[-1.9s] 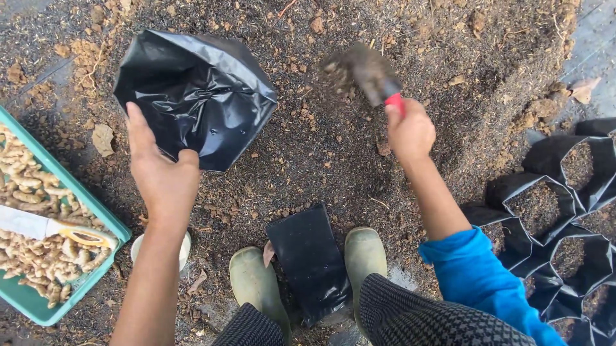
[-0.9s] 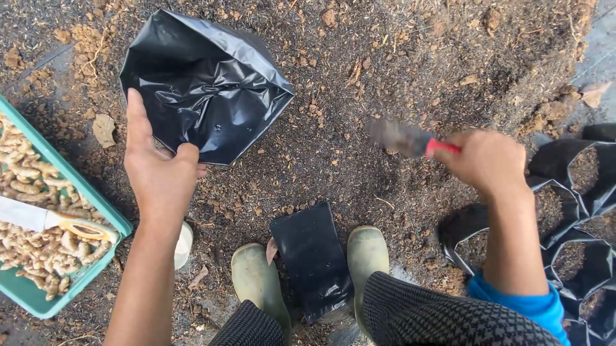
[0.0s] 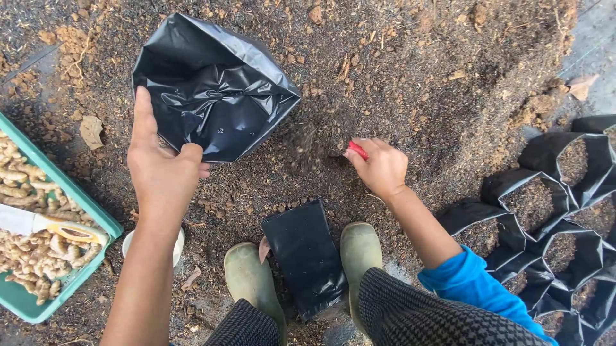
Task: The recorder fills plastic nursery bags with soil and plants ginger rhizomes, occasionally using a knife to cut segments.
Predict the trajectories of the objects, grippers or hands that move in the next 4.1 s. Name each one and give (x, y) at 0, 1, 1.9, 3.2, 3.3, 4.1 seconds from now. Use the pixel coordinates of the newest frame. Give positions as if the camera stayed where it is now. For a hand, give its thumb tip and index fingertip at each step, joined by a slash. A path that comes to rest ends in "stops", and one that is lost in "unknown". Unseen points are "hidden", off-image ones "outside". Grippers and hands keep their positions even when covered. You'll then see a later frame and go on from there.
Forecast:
black plastic nursery bag: (214, 89) (246, 101) (259, 128) (268, 128) (269, 129) (274, 133)
garden trowel with red handle: (348, 150) (278, 102) (327, 133) (348, 135) (359, 134) (320, 117)
dry orange-brown leaf: hidden hidden (312, 114) (326, 120) (335, 118) (269, 142)
left hand: (191, 149)/(137, 86) (225, 154)/(184, 88) (225, 161)/(202, 89) (229, 157)/(206, 89) (234, 159)/(209, 90) (242, 165)/(214, 101)
right hand: (348, 150)/(355, 140) (303, 112)/(299, 94) (326, 147)/(333, 134) (357, 148)/(359, 139) (368, 147)/(368, 136) (337, 137)/(335, 116)

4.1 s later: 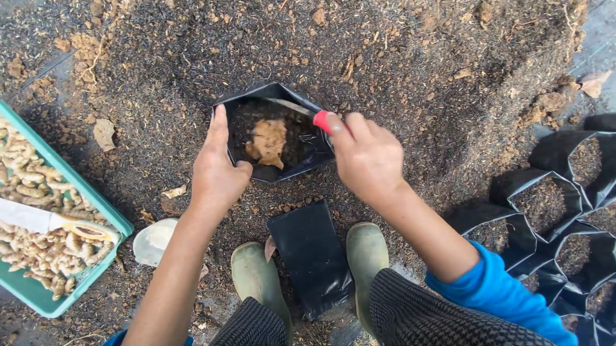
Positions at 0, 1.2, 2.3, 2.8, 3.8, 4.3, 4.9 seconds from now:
black plastic nursery bag: (272, 133) (280, 124) (279, 127) (344, 128) (346, 116) (348, 113) (343, 116)
garden trowel with red handle: (312, 115) (357, 120) (375, 94) (375, 94) (424, 122) (413, 203) (420, 191)
left hand: (242, 164)/(215, 103) (245, 162)/(222, 101) (253, 162)/(226, 101) (312, 162)/(325, 132) (332, 168)/(335, 165) (325, 170)/(335, 163) (292, 140)/(300, 130)
right hand: (332, 136)/(329, 115) (362, 138)/(366, 125) (324, 132)/(343, 108) (383, 133)/(389, 119) (427, 147)/(444, 138) (415, 221)/(424, 214) (430, 216)/(437, 204)

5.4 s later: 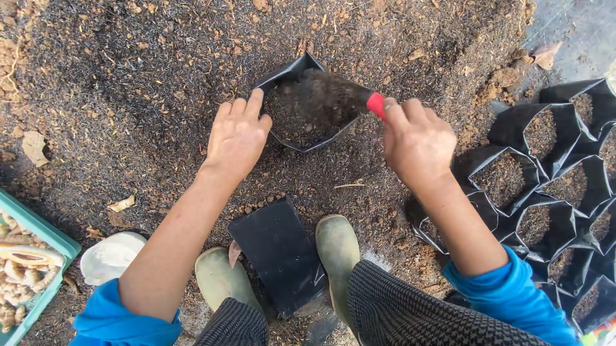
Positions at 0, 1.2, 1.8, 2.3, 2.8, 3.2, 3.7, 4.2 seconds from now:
black plastic nursery bag: (304, 104) (311, 110) (232, 215) stops
garden trowel with red handle: (366, 101) (398, 214) stops
knife with orange and white handle: (10, 252) (10, 252) (10, 252) (10, 252) (10, 252) (18, 254) (116, 243) (172, 253)
left hand: (254, 130)/(258, 124) (293, 129)/(292, 126) (228, 178)/(230, 160) (87, 326)/(79, 315) (95, 291)/(91, 278) (97, 246)/(88, 252) (176, 279)/(174, 263) (98, 277)/(102, 276)
right hand: (387, 123)/(390, 107) (326, 124)/(316, 118) (360, 109)/(335, 93) (250, 116)/(215, 85) (212, 304)/(210, 300) (238, 308)/(233, 302) (129, 255)/(127, 236) (198, 256)/(194, 247)

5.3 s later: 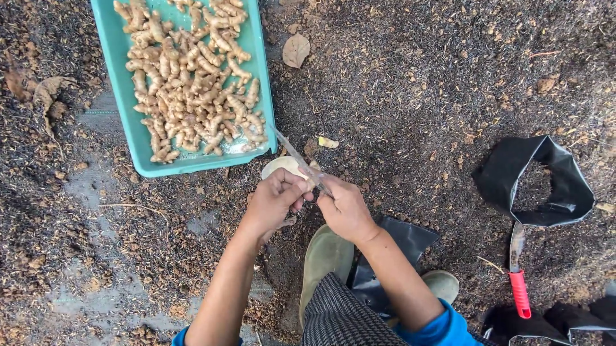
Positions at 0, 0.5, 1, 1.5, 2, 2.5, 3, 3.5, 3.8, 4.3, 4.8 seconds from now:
knife with orange and white handle: (310, 173) (311, 173) (310, 176) (309, 171) (323, 132) (329, 110) (324, 124) (332, 125) stops
small pale cut ginger piece: (328, 142) (328, 142) (328, 142) (328, 142) (328, 142) (328, 142) (309, 157) (272, 183) (285, 184) (311, 186) (343, 187)
left hand: (306, 185)/(304, 185) (305, 180)/(304, 182) (303, 183)/(303, 186) (306, 187)/(306, 188) (236, 143)/(232, 137) (237, 142)/(241, 137) (208, 131)/(201, 123) (214, 133)/(209, 126) (214, 134)/(209, 127) (219, 134)/(215, 129) (207, 145)/(195, 117)
right hand: (323, 195)/(307, 169) (321, 190)/(311, 169) (314, 194)/(307, 177) (310, 187)/(307, 177) (324, 159)/(314, 137) (336, 140)/(329, 109) (315, 158)/(313, 151) (281, 202)/(273, 185) (276, 208)/(275, 200) (278, 217)/(277, 212) (358, 190)/(353, 187)

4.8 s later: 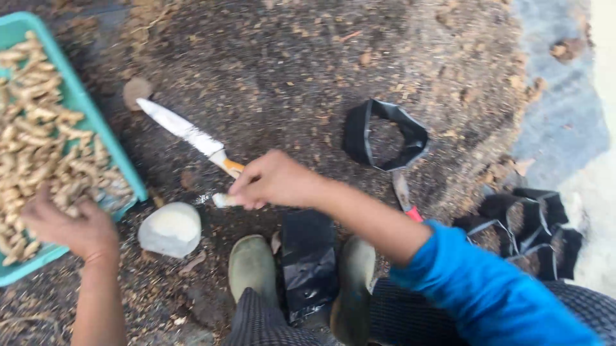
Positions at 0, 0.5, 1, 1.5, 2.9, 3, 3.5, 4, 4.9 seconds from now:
black plastic nursery bag: (387, 136) (387, 136) (387, 136) (387, 136) (371, 130) (370, 129) (388, 123) (376, 119) (376, 123)
garden trowel with red handle: (407, 204) (407, 204) (407, 204) (407, 204) (408, 198) (409, 198) (490, 195) (438, 181) (434, 139)
small pale cut ginger piece: (225, 200) (402, 143) (383, 137) hidden (404, 122) stops
left hand: (83, 215)/(52, 192) (277, 189)/(280, 169) (285, 220)/(289, 203) (284, 219)/(291, 205) (373, 141)/(379, 120) (372, 142)/(374, 123) (412, 167)/(392, 147) (378, 153)/(382, 152) (366, 148)/(366, 149)
right hand: (237, 197)/(235, 196) (407, 146)/(403, 144) (381, 144)/(381, 142) (372, 142)/(374, 140) (403, 203)/(421, 186) (407, 210)/(424, 193) (490, 203)/(492, 197) (437, 186)/(437, 182) (441, 147)/(440, 140)

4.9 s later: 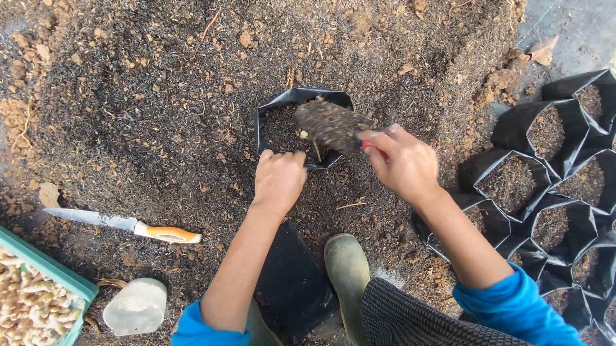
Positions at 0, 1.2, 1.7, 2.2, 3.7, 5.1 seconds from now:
garden trowel with red handle: (356, 137) (246, 167) (188, 181) (301, 158) (402, 119) (400, 123)
left hand: (294, 169)/(297, 168) (150, 170)/(139, 151) (140, 191)/(126, 170) (228, 166)/(230, 152) (266, 156)/(243, 135) (318, 174)/(307, 179)
right hand: (367, 146)/(364, 137) (259, 172)/(266, 163) (196, 188)/(201, 182) (312, 170)/(316, 154) (305, 156)/(284, 144) (404, 148)/(417, 139)

